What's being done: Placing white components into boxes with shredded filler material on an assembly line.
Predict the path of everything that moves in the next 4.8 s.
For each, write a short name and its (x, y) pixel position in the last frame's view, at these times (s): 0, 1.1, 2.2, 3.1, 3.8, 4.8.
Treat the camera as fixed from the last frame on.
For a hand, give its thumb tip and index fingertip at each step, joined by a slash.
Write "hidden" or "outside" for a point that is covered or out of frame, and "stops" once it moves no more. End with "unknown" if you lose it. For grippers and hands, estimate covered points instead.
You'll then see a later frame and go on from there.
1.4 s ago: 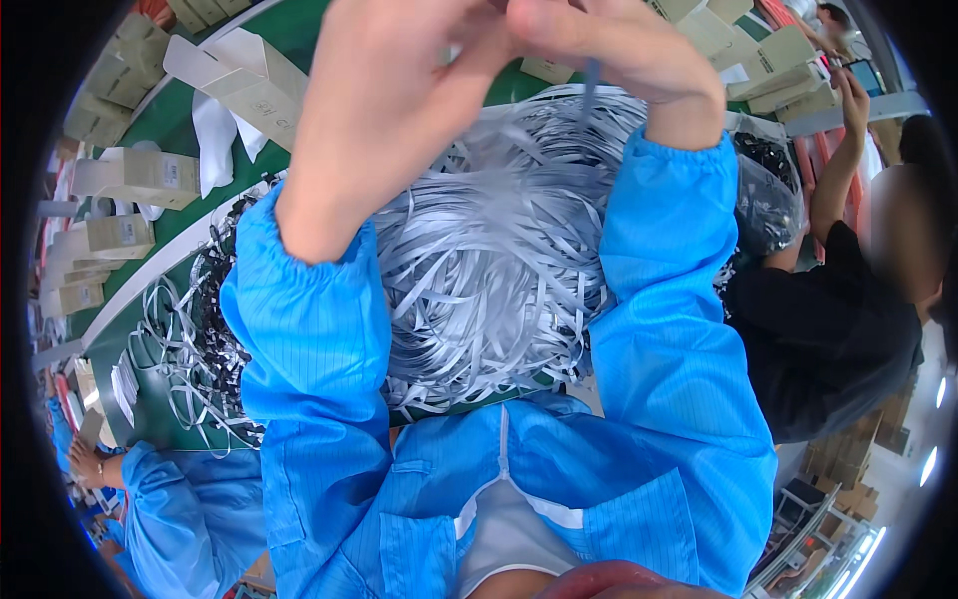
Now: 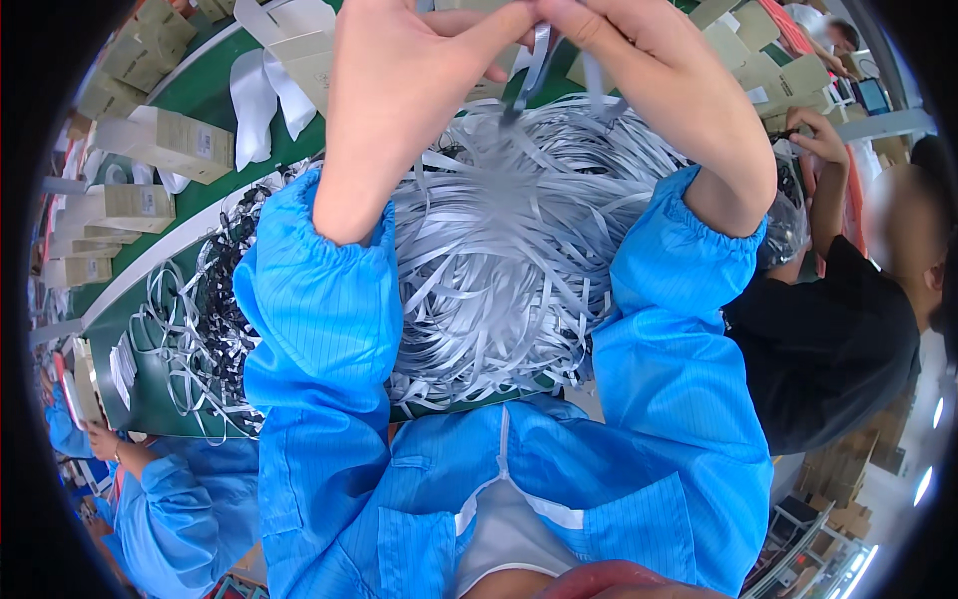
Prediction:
gray lanyard with black clip: (539, 57) (531, 126) (754, 19) hidden hidden hidden
left hand: outside (590, 97)/(577, 115) (526, 200)/(533, 178) (520, 174)/(511, 163) (515, 165)/(503, 148) (552, 168)/(560, 85)
right hand: (551, 12)/(558, 27) (506, 29)/(564, 55) outside outside outside/(743, 8) (663, 134)/(670, 141)

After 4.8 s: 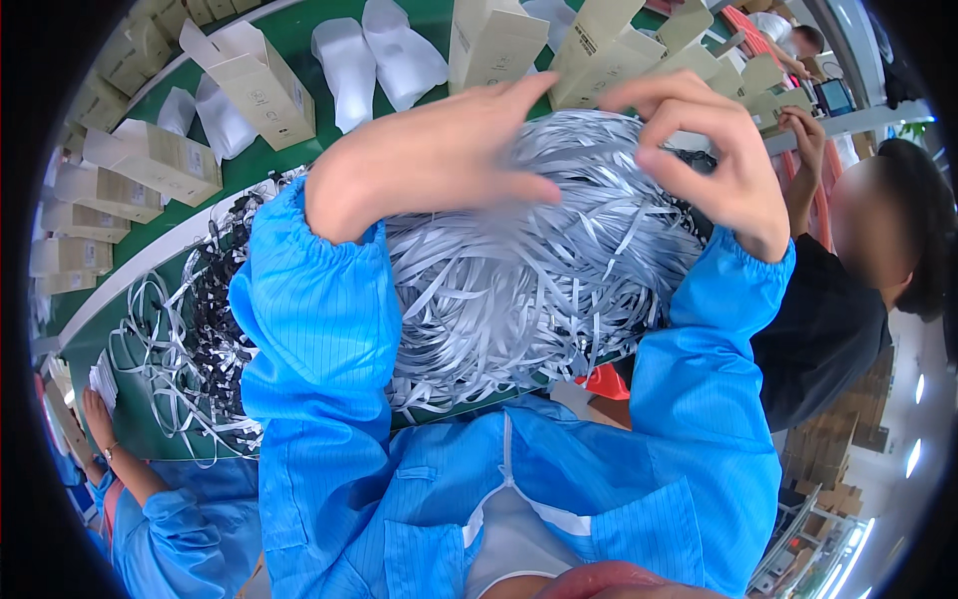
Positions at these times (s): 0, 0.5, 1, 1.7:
gray lanyard with black clip: hidden (711, 74) (581, 57) (640, 106)
left hand: (544, 173)/(545, 104) (596, 76)/(588, 102) outside/(537, 3) (622, 104)/(615, 91)
right hand: (633, 140)/(638, 147) (850, 65)/(815, 37) (561, 71)/(542, 51) (613, 59)/(596, 96)

